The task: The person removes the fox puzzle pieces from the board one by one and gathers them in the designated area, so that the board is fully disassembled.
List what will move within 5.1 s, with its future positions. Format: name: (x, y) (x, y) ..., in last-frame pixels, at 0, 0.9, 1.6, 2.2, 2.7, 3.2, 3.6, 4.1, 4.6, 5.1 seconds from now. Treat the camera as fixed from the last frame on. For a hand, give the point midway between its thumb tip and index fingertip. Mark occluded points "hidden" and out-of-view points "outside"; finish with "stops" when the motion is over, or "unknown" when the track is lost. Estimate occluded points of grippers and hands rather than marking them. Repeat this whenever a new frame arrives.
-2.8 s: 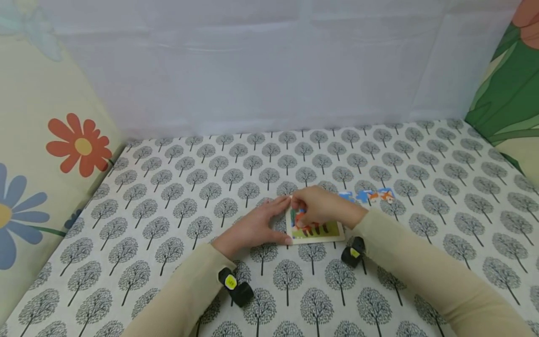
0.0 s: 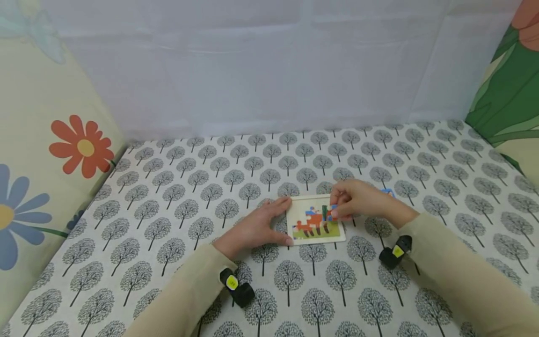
green and orange fox tail puzzle piece: (329, 213) (351, 213) (351, 215) (352, 217) (352, 217) (354, 219) (354, 219) (354, 219) (354, 219) hidden
right hand: (314, 210) (332, 209) (332, 213) (334, 217) (333, 216) (332, 207) (326, 202) (314, 198) (300, 206) (293, 214)

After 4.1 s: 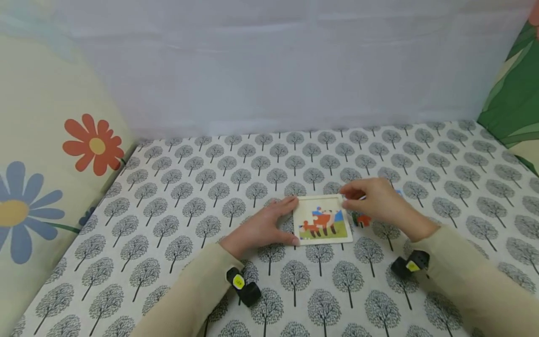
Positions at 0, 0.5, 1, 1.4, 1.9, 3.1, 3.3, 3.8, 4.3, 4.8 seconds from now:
right hand: (321, 197) (306, 205) (299, 213) (298, 216) (300, 218) (300, 216) (300, 216) (300, 216) (300, 213) (303, 202)

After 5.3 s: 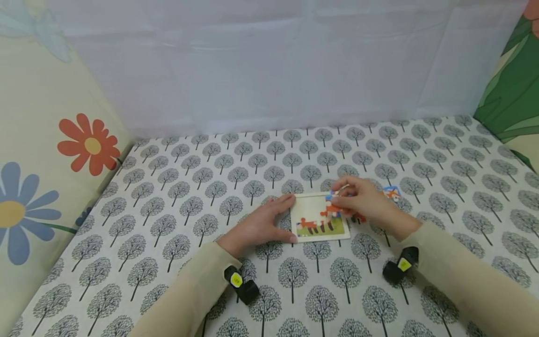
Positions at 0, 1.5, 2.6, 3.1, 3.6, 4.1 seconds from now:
blue and orange fox back puzzle piece: (334, 204) (370, 210) (379, 213) stops
right hand: (313, 196) (351, 201) (356, 206) (359, 208) (359, 199) (352, 196)

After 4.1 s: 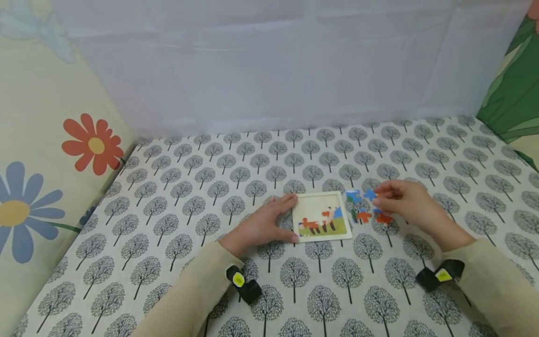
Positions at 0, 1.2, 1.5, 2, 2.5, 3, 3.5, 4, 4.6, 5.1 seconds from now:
right hand: (354, 196) (328, 198) (320, 202) (312, 206) (309, 210) (312, 214) (312, 214) (312, 212) (311, 216) (312, 216)

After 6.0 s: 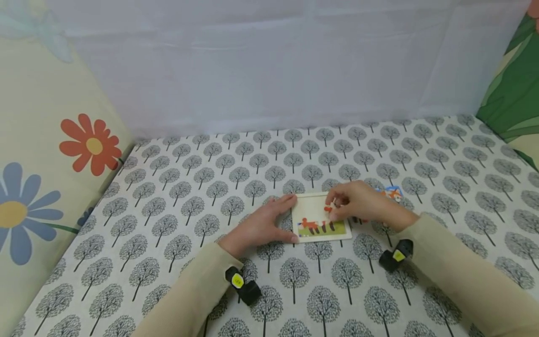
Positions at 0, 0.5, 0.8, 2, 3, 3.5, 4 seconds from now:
orange, white and blue fox chest puzzle piece: (334, 211) (341, 210) (354, 209) (396, 210) (404, 213) stops
right hand: (310, 211) (317, 205) (329, 201) (366, 204) (376, 206) stops

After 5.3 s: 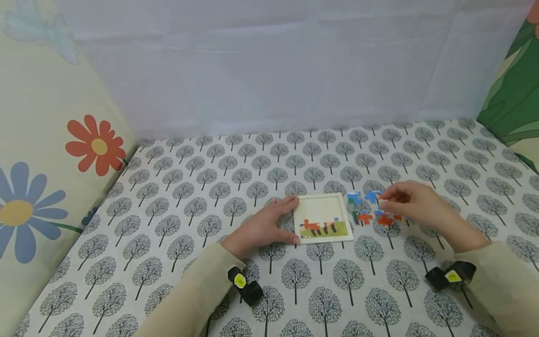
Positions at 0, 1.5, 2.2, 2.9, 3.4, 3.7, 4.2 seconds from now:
right hand: (360, 201) (316, 211) (294, 218) (288, 227) stops

